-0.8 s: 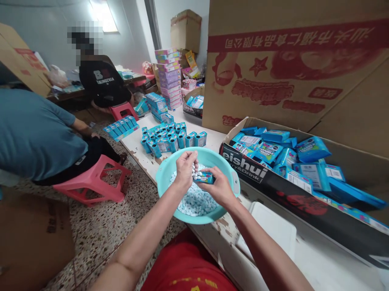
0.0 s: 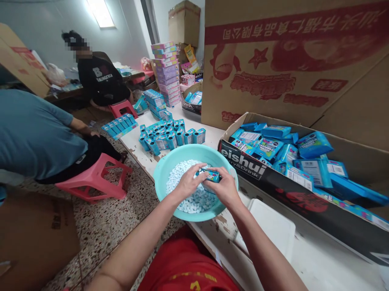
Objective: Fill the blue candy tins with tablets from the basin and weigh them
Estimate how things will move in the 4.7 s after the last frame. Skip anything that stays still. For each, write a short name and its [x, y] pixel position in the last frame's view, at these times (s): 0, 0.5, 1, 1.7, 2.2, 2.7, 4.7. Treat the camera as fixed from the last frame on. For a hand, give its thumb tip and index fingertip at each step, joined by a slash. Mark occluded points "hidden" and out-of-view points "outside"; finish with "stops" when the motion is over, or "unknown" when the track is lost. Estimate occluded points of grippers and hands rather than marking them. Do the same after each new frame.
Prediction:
blue candy tin: [209, 176] [210, 180] [282, 218] [277, 223] stops
blue candy tin: hidden hidden hidden hidden [279, 182] [202, 175] [212, 173]
left hand: [204, 170]/[205, 165] [189, 182]/[190, 176] [203, 203]/[195, 188] [203, 184]/[200, 178] [190, 163]/[194, 165] [189, 142]/[188, 149] [213, 207]/[213, 195]
right hand: [204, 180]/[206, 171] [206, 185]/[210, 172] [272, 219]/[280, 211] [296, 181]/[302, 169] [277, 181]/[286, 168] [198, 179]/[203, 172] [211, 168]/[218, 164]

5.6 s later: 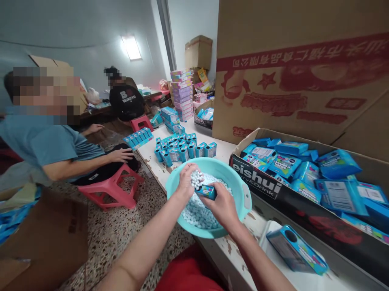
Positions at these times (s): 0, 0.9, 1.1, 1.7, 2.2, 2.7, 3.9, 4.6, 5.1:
blue candy tin: [206, 192] [207, 185] [208, 185] [210, 189] [211, 186] [243, 198] [296, 245] [219, 196] [222, 194]
left hand: [199, 164]/[195, 165] [203, 156]/[199, 162] [203, 155]/[200, 164] [204, 158]/[202, 166] [202, 157]/[199, 167] [206, 188]/[203, 183] [206, 178]/[203, 184] [217, 156]/[214, 166] [221, 156]/[218, 164]
right hand: [204, 192]/[208, 188] [204, 190]/[208, 184] [205, 189]/[209, 183] [207, 190]/[210, 184] [207, 192]/[209, 184] [242, 204]/[252, 192] [300, 255]/[326, 251] [215, 200]/[221, 193] [217, 197]/[223, 190]

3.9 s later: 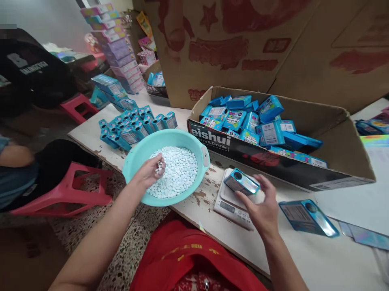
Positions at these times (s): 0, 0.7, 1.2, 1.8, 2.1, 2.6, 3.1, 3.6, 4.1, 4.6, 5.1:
blue candy tin: [241, 184] [178, 168] [180, 165] [247, 182] [247, 185] stops
left hand: [164, 154]/[162, 161] [157, 127]/[160, 140] [161, 125]/[164, 136] [178, 186]/[179, 179] [189, 199]/[189, 188] [184, 197]/[192, 191] [181, 188]/[185, 180] [173, 178]/[172, 178] [200, 170]/[202, 171] [246, 173]/[251, 178] [245, 169]/[251, 173]
right hand: [243, 190]/[259, 180] [172, 173]/[177, 165] [174, 170]/[178, 161] [244, 184]/[251, 178] [254, 191]/[265, 179] [276, 205]/[280, 199] [270, 206]/[275, 201] [270, 205]/[274, 201] [270, 227]/[272, 221] [266, 235]/[268, 230] [268, 237]/[269, 233]

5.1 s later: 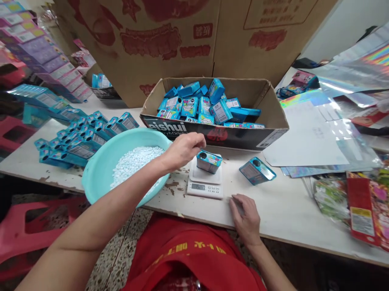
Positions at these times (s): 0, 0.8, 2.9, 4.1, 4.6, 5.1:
blue candy tin: [257, 171] [257, 171] [250, 173] [210, 162] [211, 163] [152, 165]
blue candy tin: [208, 162] [208, 162] [54, 152] [76, 169] stops
left hand: [196, 149]/[201, 151] [200, 154]/[206, 156] [64, 145]/[53, 145] [144, 186]/[145, 184] [105, 163]/[108, 169] [78, 144]/[92, 158]
right hand: [232, 202]/[232, 198] [231, 201]/[231, 198] [243, 173]/[253, 175] [237, 167]/[242, 163] [215, 167]/[223, 155] [144, 172]/[147, 160]

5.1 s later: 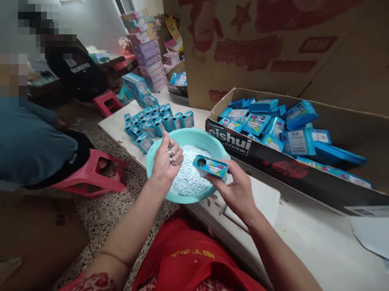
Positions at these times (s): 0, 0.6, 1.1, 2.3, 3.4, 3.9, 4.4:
blue candy tin: [210, 168] [195, 166] [266, 195] [268, 196] [208, 159] [212, 158] [271, 195]
left hand: [166, 129]/[172, 144] [175, 123]/[176, 141] [182, 173]/[181, 166] [187, 180]/[186, 172] [183, 150]/[189, 150] [186, 149]/[194, 150] [183, 181]/[187, 171]
right hand: [209, 175]/[214, 164] [190, 172]/[195, 166] [262, 199]/[270, 191] [288, 212]/[304, 203] [208, 164]/[212, 154] [212, 161]/[216, 151] [270, 200]/[277, 197]

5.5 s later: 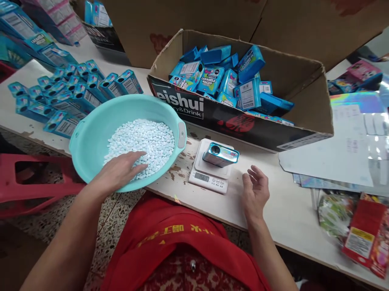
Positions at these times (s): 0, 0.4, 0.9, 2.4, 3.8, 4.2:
blue candy tin: [221, 155] [221, 155] [221, 155] [161, 127] [61, 106] [61, 106]
left hand: [146, 163]/[145, 154] [146, 166]/[144, 158] [148, 168]/[148, 160] [130, 136]/[126, 116] [138, 141]/[140, 132] [163, 163]/[168, 155]
right hand: [245, 174]/[253, 166] [240, 173]/[245, 166] [223, 166]/[239, 150] [156, 132]/[161, 120] unknown

